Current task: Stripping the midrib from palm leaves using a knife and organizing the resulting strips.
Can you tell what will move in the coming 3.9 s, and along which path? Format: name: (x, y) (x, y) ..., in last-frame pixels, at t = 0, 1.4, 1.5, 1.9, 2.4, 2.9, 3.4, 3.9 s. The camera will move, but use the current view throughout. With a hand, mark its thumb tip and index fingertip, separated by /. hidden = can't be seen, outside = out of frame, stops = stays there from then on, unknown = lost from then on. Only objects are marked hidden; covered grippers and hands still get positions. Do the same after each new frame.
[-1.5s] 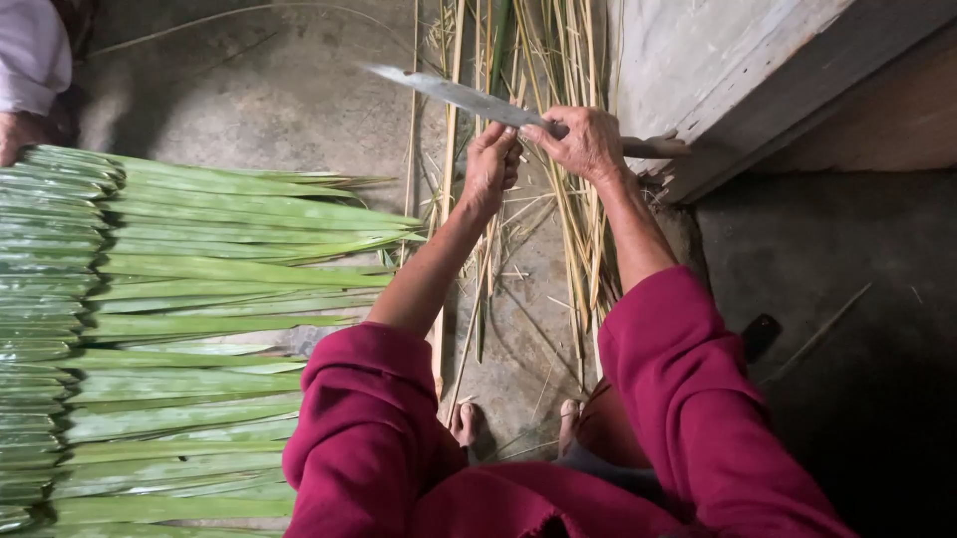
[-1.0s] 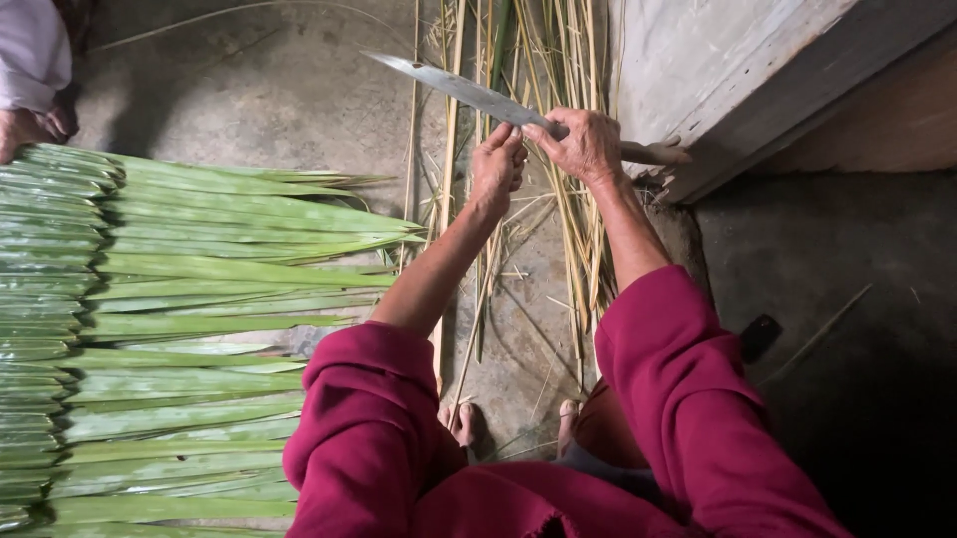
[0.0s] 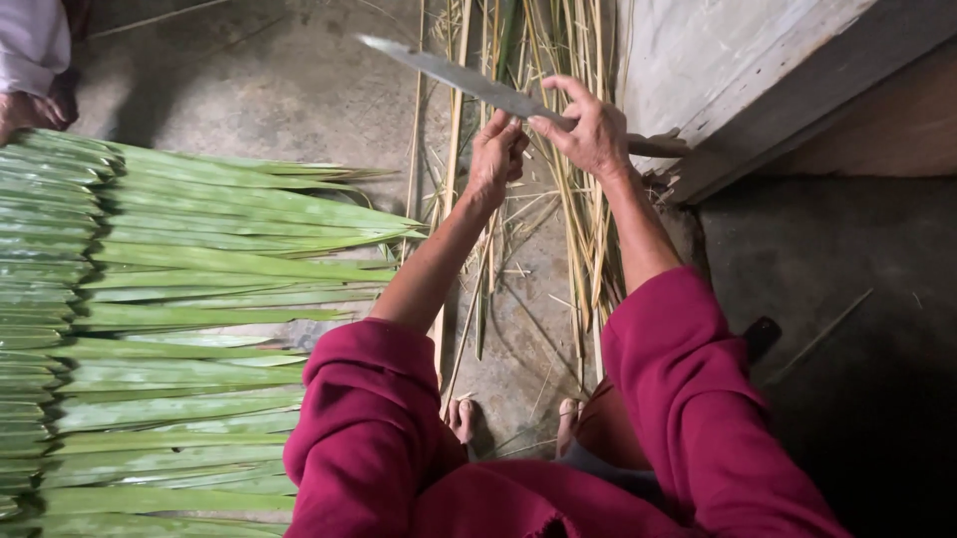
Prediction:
long knife with wooden handle: (520, 105) (518, 115) (517, 114) (517, 114) (516, 110) (518, 112) (522, 108) (545, 76)
left hand: (515, 123)/(518, 101) (526, 126)/(533, 118) (529, 129)/(535, 117) (524, 128)/(534, 119) (523, 127)/(524, 146) (524, 125)/(516, 156) (521, 125)/(514, 162) (501, 117)/(512, 128)
right hand: (532, 115)/(546, 82) (535, 134)/(533, 107) (538, 135)/(534, 108) (535, 134)/(536, 105) (532, 129)/(537, 84) (533, 127)/(533, 81) (535, 119)/(534, 91) (561, 95)/(553, 98)

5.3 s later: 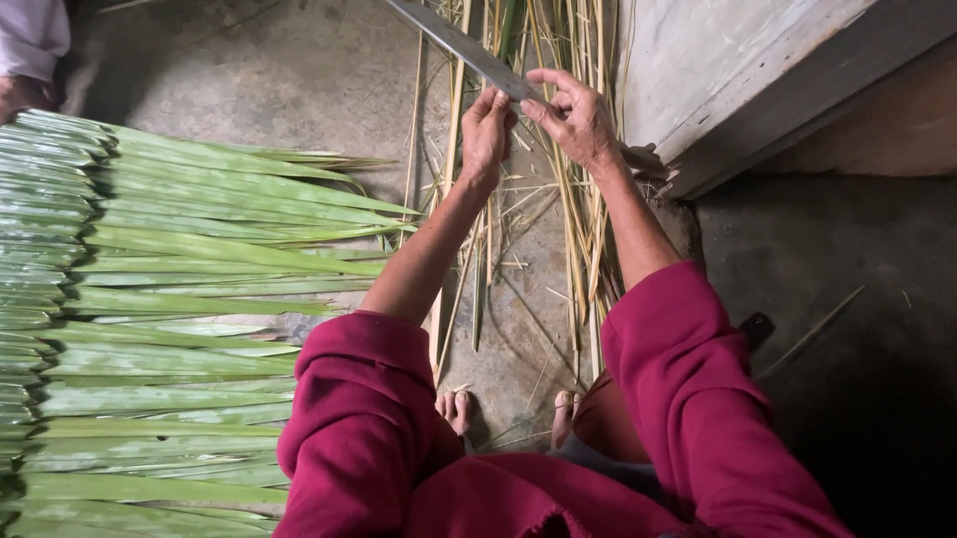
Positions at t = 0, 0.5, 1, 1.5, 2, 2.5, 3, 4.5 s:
left hand: (504, 94)/(515, 92) (515, 109)/(512, 112) (523, 107)/(521, 109) (522, 101)/(525, 99) (522, 104)/(520, 82) (521, 102)/(520, 85) (522, 108)/(521, 90) (499, 97)/(502, 72)
right hand: (525, 106)/(530, 75) (522, 106)/(536, 58) (531, 101)/(536, 57) (533, 99)/(536, 56) (532, 100)/(535, 57) (530, 102)/(532, 59) (528, 97)/(531, 67) (517, 106)/(528, 55)

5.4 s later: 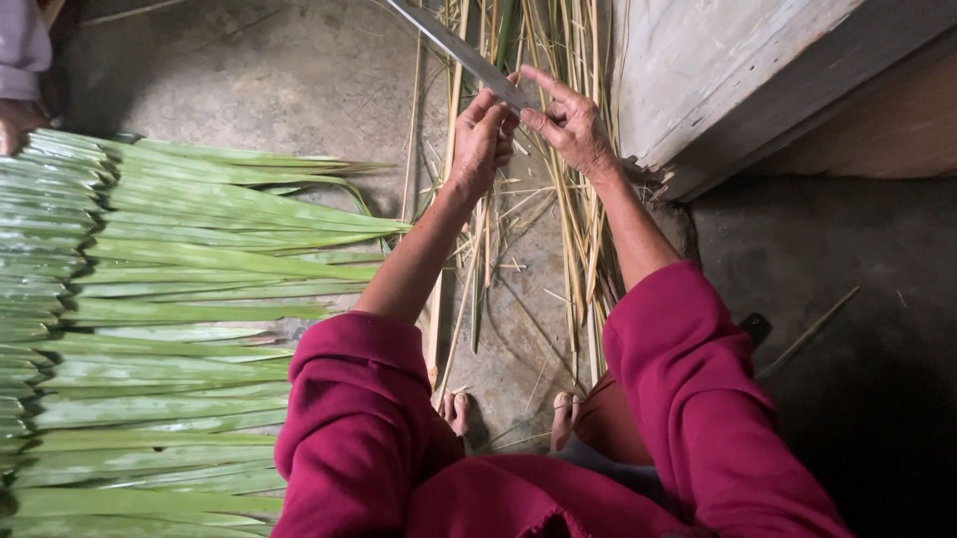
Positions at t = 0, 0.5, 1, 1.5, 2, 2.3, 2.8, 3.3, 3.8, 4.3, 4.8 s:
long knife with wooden handle: (507, 93) (510, 93) (513, 90) (514, 88) (513, 92) (519, 81) (505, 194) (493, 233) (501, 154) (486, 147) (487, 156)
long pale palm midrib strip: (473, 266) (472, 266) (474, 266) (475, 267) (480, 268) (484, 267) (457, 268) (463, 268) (459, 268) stops
left hand: (506, 106)/(511, 81) (507, 108)/(513, 77) (523, 115)/(516, 79) (522, 111)/(518, 78) (518, 111)/(519, 86) (517, 111)/(525, 106) (490, 149)/(494, 149) (496, 153)/(502, 154) (487, 162)/(496, 149) (480, 133)/(492, 166) (478, 145)/(493, 169)
right hand: (522, 113)/(525, 66) (525, 113)/(527, 69) (529, 110)/(534, 65) (529, 111)/(531, 67) (527, 111)/(531, 72) (528, 103)/(531, 81) (499, 197)/(515, 194) (488, 244)/(494, 225) (504, 177)/(507, 175) (493, 172)/(498, 170) (492, 179)/(499, 177)

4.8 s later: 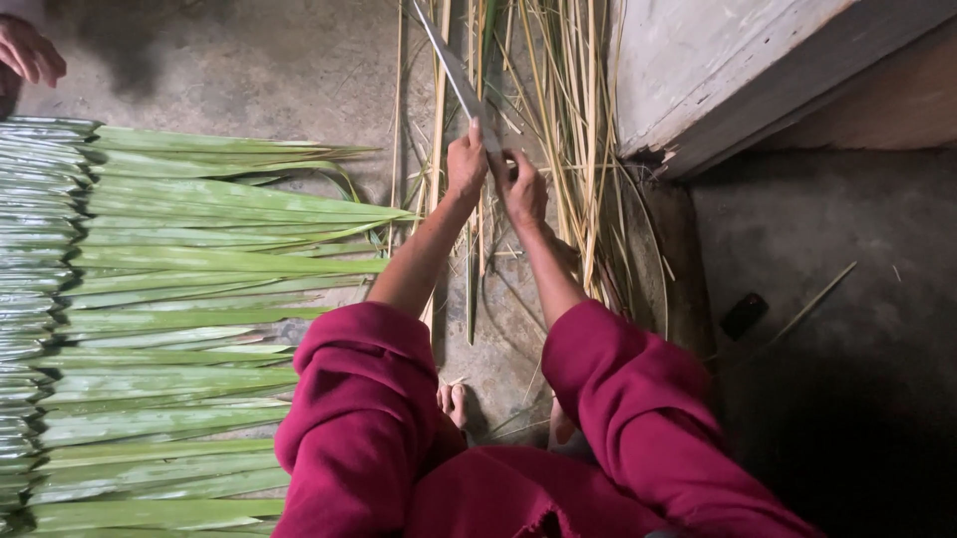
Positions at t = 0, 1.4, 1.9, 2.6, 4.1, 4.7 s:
long knife with wooden handle: (487, 134) (503, 238) stops
long pale palm midrib strip: (452, 251) (452, 254) (452, 257) (453, 259) (447, 262) (442, 270)
left hand: (477, 121)/(492, 146) (486, 130)/(503, 150) (489, 133)/(503, 153) (490, 133)/(505, 151) (504, 125)/(516, 145) (502, 130)/(515, 151)
right hand: (491, 158)/(499, 155) (601, 204)/(598, 204) (583, 208)/(589, 205) (602, 200)/(597, 203) (450, 258)/(448, 262) (439, 267)/(434, 270)

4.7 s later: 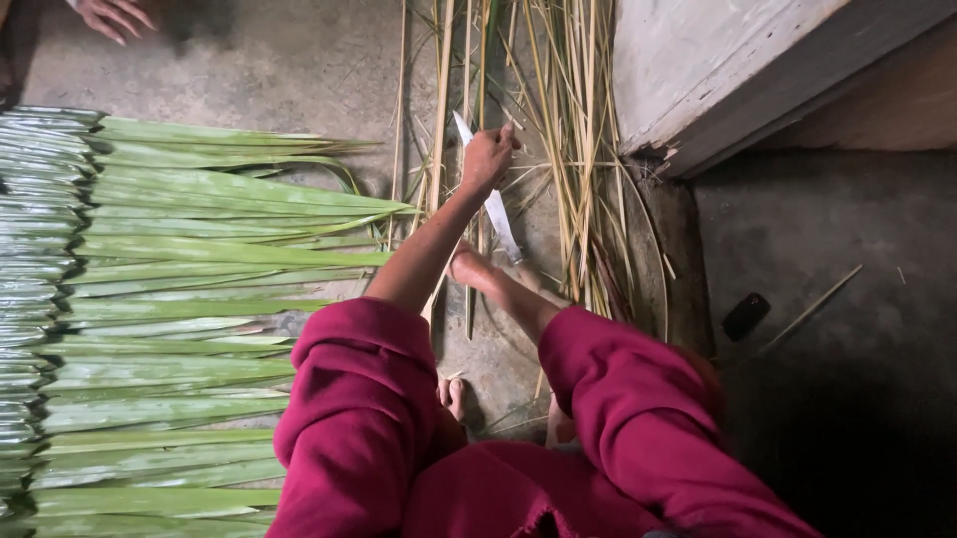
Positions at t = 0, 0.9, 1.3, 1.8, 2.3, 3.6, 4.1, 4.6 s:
long knife with wooden handle: (505, 236) (505, 236) (505, 236) (502, 227) (505, 200) (539, 72) stops
long pale palm midrib strip: (447, 266) (452, 271) (452, 270) (448, 255) (453, 254) (488, 253) stops
thin flexible green leaf strip: hidden (238, 198) (320, 226) (213, 243) stops
left hand: (510, 126)/(522, 147) (515, 127)/(527, 146) (512, 125)/(524, 146) (498, 124)/(498, 121) (476, 112)/(485, 106) (535, 75)/(538, 45) (538, 81)/(541, 72) (540, 87)/(548, 84)
right hand: (444, 263)/(438, 266) (502, 269)/(502, 257) (449, 225)/(459, 210) (502, 236)/(520, 214) (500, 209)/(515, 216) (549, 102)/(572, 40) (556, 103)/(572, 47) (558, 109)/(571, 46)

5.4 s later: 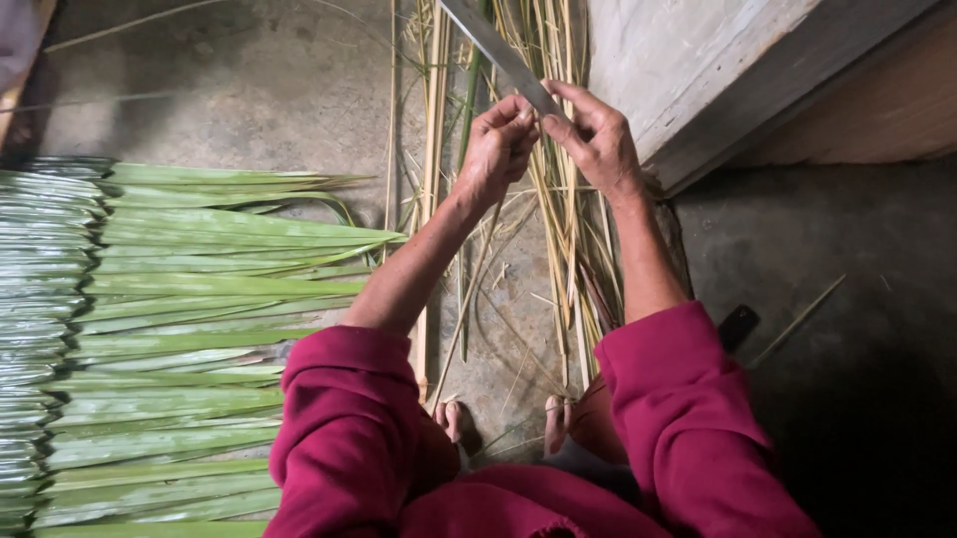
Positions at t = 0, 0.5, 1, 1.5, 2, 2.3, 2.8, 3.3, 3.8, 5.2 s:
long knife with wooden handle: (526, 84) (511, 104) (501, 107) (498, 112) (498, 109) (496, 111) (501, 106) (501, 102) (562, 72) (497, 107)
long pale palm midrib strip: (477, 269) (470, 267) (476, 272) (476, 275) (472, 275) (469, 275) (474, 274) (475, 273) (495, 293) hidden
left hand: (528, 114)/(530, 120) (512, 116)/(522, 113) (508, 129)/(517, 121) (509, 130)/(513, 129) (507, 124)/(508, 134) (508, 125)/(504, 140) (511, 129)/(515, 130) (511, 119)/(520, 117) (534, 154)/(536, 158) (511, 126)/(511, 97)
right hand: (545, 121)/(548, 80) (530, 145)/(537, 136) (525, 140)/(529, 100) (525, 144)/(529, 108) (527, 145)/(527, 107) (531, 145)/(527, 110) (525, 138)/(528, 107) (520, 128)/(527, 103) (559, 105)/(545, 106) (515, 134)/(521, 91)

